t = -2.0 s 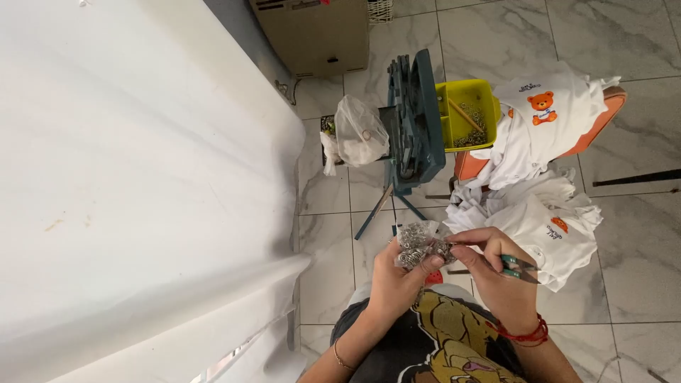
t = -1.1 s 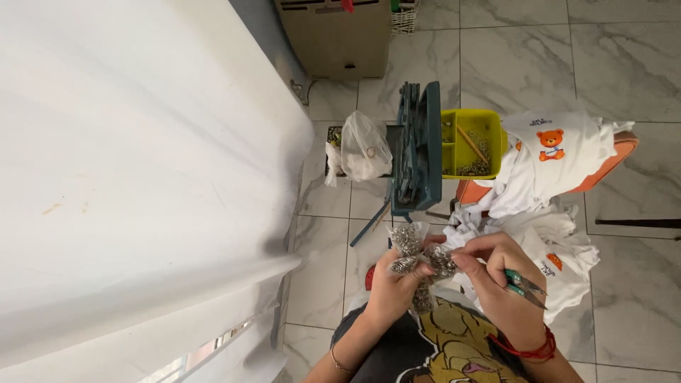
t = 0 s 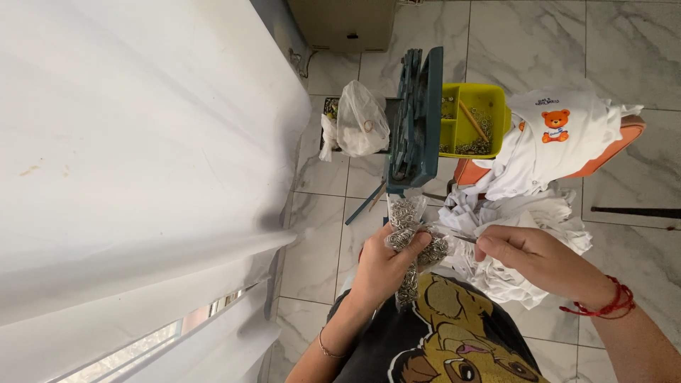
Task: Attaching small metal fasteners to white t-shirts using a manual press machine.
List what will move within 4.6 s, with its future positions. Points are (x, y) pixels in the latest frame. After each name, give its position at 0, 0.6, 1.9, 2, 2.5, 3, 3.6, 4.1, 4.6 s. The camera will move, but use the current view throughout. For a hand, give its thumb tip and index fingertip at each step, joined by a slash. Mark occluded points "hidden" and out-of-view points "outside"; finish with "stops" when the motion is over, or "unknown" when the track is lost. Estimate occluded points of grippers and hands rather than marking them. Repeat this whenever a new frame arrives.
green thread snips: (468, 239) (531, 232) (490, 250) (496, 246) (525, 245) (498, 234) (533, 186) (473, 119) (475, 92)
small clear fastener bag: (432, 250) (431, 255) (442, 243) (443, 243) (453, 239) (446, 234) (480, 171) (459, 143) (460, 130)
small clear fastener bag: (404, 212) (407, 216) (411, 245) (409, 245) (415, 241) (393, 218) (370, 218) stops
small clear fastener bag: (399, 239) (399, 241) (412, 269) (410, 268) (415, 269) (394, 248) (373, 247) (370, 241) (374, 241)
left hand: (427, 235)/(421, 238) (426, 242)/(416, 246) (436, 251)/(422, 255) (436, 250)/(427, 250) (439, 251)/(441, 251) (444, 241)/(431, 241) (415, 233)/(406, 217) (407, 233)/(400, 222) (410, 234)/(405, 223)
right hand: (485, 239)/(479, 267) (500, 248)/(527, 249) (465, 245)/(472, 256) (473, 236)/(479, 243) (491, 241)/(498, 258) (449, 250)/(490, 247) (487, 197)/(518, 208) (460, 149)/(487, 143) (470, 118)/(485, 110)

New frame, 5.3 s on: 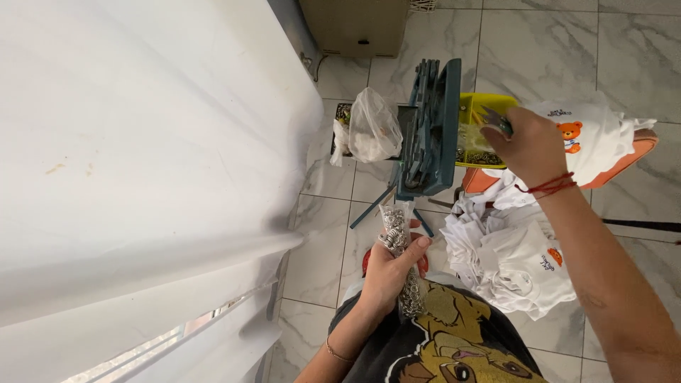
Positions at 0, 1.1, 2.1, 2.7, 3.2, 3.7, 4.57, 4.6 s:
green thread snips: (498, 121) (549, 245) (524, 239) (546, 283) (526, 285) (517, 258) (547, 256) (555, 252)
small clear fastener bag: (475, 137) (507, 247) hidden hidden hidden hidden hidden hidden
small clear fastener bag: (395, 220) (428, 232) (446, 240) (462, 247) (453, 247) (444, 264) (442, 266) (440, 269)
small clear fastener bag: (395, 244) (420, 252) (427, 259) (424, 261) (419, 262) (416, 249) stops
left hand: (426, 238)/(421, 229) (451, 258)/(455, 247) (454, 257)/(452, 255) (450, 256)/(455, 238) (434, 257)/(454, 231) (439, 238)/(437, 239) (439, 239)/(433, 245) (439, 240)/(433, 246)
right hand: (488, 131)/(512, 136) (514, 236)/(527, 254) (490, 220)/(483, 239) (486, 250)/(531, 294) (481, 247)/(512, 284) (539, 258)/(505, 274) (523, 270)/(546, 276) (526, 278)/(557, 272)

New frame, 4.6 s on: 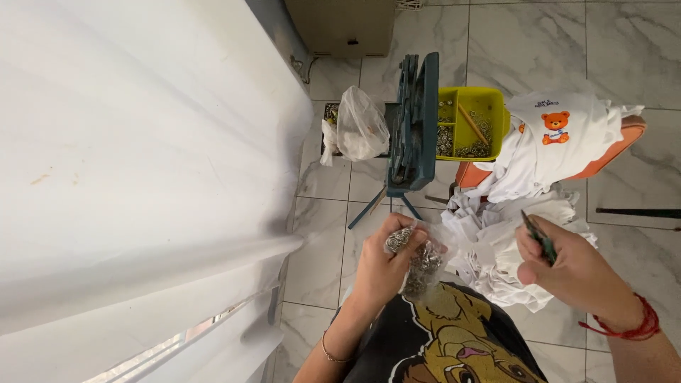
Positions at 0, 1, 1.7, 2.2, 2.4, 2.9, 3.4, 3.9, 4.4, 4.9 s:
green thread snips: (539, 238) (478, 261) (539, 196) (482, 251) (523, 221) (551, 134) (537, 102) (611, 147) (559, 196) (497, 255)
small clear fastener bag: (426, 261) (449, 273) (444, 273) (466, 240) (475, 223) (509, 136) (489, 119) (532, 117) hidden hidden
small clear fastener bag: (398, 240) (434, 293) (424, 301) (411, 248) (407, 239) (397, 245) (389, 247) (376, 240) (403, 244) (426, 248)
left hand: (423, 232)/(418, 238) (445, 258)/(443, 266) (449, 270)/(436, 273) (449, 236)/(444, 240) (459, 239)/(432, 233) (425, 236)/(414, 239) (418, 239)/(402, 242) (402, 229)/(395, 235) (420, 247)/(413, 249) (446, 260)/(426, 254)
right hand: (512, 265)/(543, 258) (456, 258)/(478, 276) (512, 194)/(522, 222) (487, 244)/(456, 225) (490, 232)/(488, 223) (520, 139)/(544, 149) (517, 100)/(544, 113) (560, 139)/(568, 152) (469, 215)/(469, 213) (452, 248)/(483, 269)

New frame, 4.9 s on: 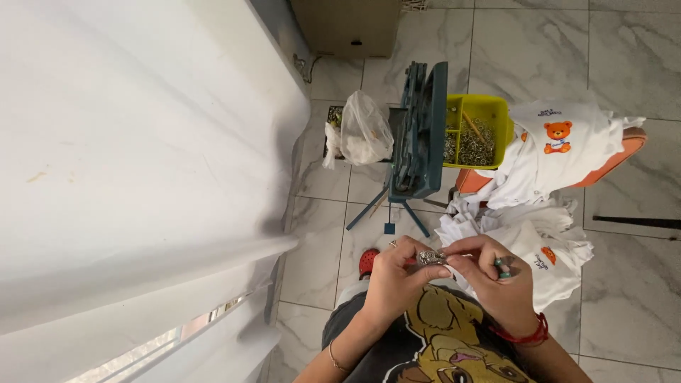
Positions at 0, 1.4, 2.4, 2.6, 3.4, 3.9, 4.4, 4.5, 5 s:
green thread snips: (501, 268) (469, 259) (479, 251) (482, 255) (516, 230) (539, 237) (571, 133) (558, 109) (476, 67)
small clear fastener bag: (430, 259) (439, 259) hidden hidden (451, 280) (487, 224) (493, 125) (484, 114) (459, 106)
left hand: (450, 271)/(430, 264) (451, 263)/(446, 268) (470, 279)/(447, 251) (452, 257)/(452, 261) (434, 294)/(434, 293) (479, 206)/(474, 207) (435, 254)/(441, 234) (418, 254)/(424, 237) (409, 258)/(413, 241)
right hand: (455, 259)/(487, 281) (483, 262)/(500, 285) (459, 254)/(468, 275) (461, 255)/(468, 270) (494, 231)/(507, 255) (506, 237)/(519, 247) (520, 134)/(542, 152) (509, 116)/(538, 135) (475, 86)/(488, 87)

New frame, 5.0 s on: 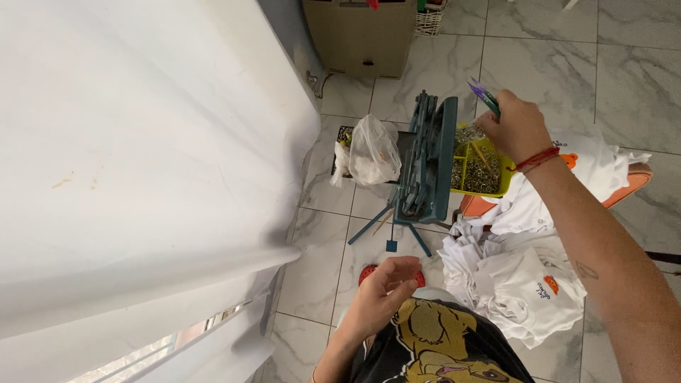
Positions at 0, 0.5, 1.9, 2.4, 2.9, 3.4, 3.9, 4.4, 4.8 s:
green thread snips: (486, 98) (488, 89) (498, 254) (459, 256) (424, 258) (375, 246) (461, 296) (481, 248) (485, 243)
left hand: (414, 282)/(418, 264) (413, 280)/(417, 266) (404, 277)/(411, 267) (389, 275)/(397, 267) (384, 263)/(388, 258) (369, 252)/(367, 255) (437, 272)/(441, 268) (447, 281)/(451, 278) (441, 276)/(446, 271)
right hand: (485, 116)/(497, 117) (480, 110)/(497, 110) (503, 239)/(485, 249) (440, 161)/(438, 160) (419, 257)/(424, 265) (373, 257)/(381, 262) (465, 298)/(470, 304) (483, 254)/(477, 249) (476, 255)/(475, 249)

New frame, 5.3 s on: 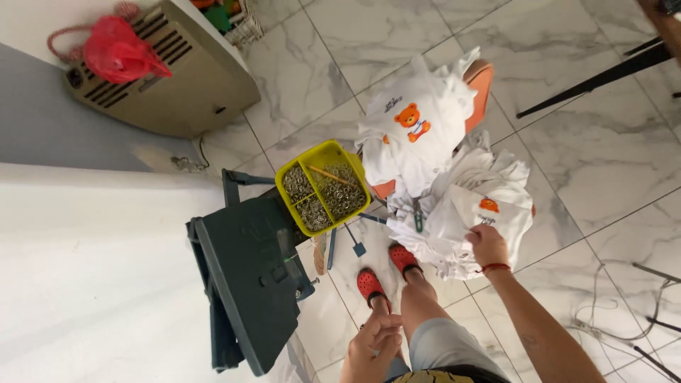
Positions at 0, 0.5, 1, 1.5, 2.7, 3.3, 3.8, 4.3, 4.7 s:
white t-shirt with bear print: (487, 220) (528, 273) (454, 323) (344, 371) (330, 354) (320, 351) (282, 381) (309, 353) (324, 342)
left hand: (396, 335)/(400, 319) outside/(488, 329) outside/(395, 365) outside (325, 382)/(310, 367) (309, 377)/(301, 367) outside outside (312, 371)/(310, 376)
right hand: (469, 234)/(469, 234) (560, 261)/(549, 245) (519, 298)/(508, 287) (381, 382)/(383, 361) (310, 213)/(319, 215) (294, 285)/(301, 279) (292, 306)/(285, 295) (332, 200)/(339, 194) (341, 198)/(344, 188)

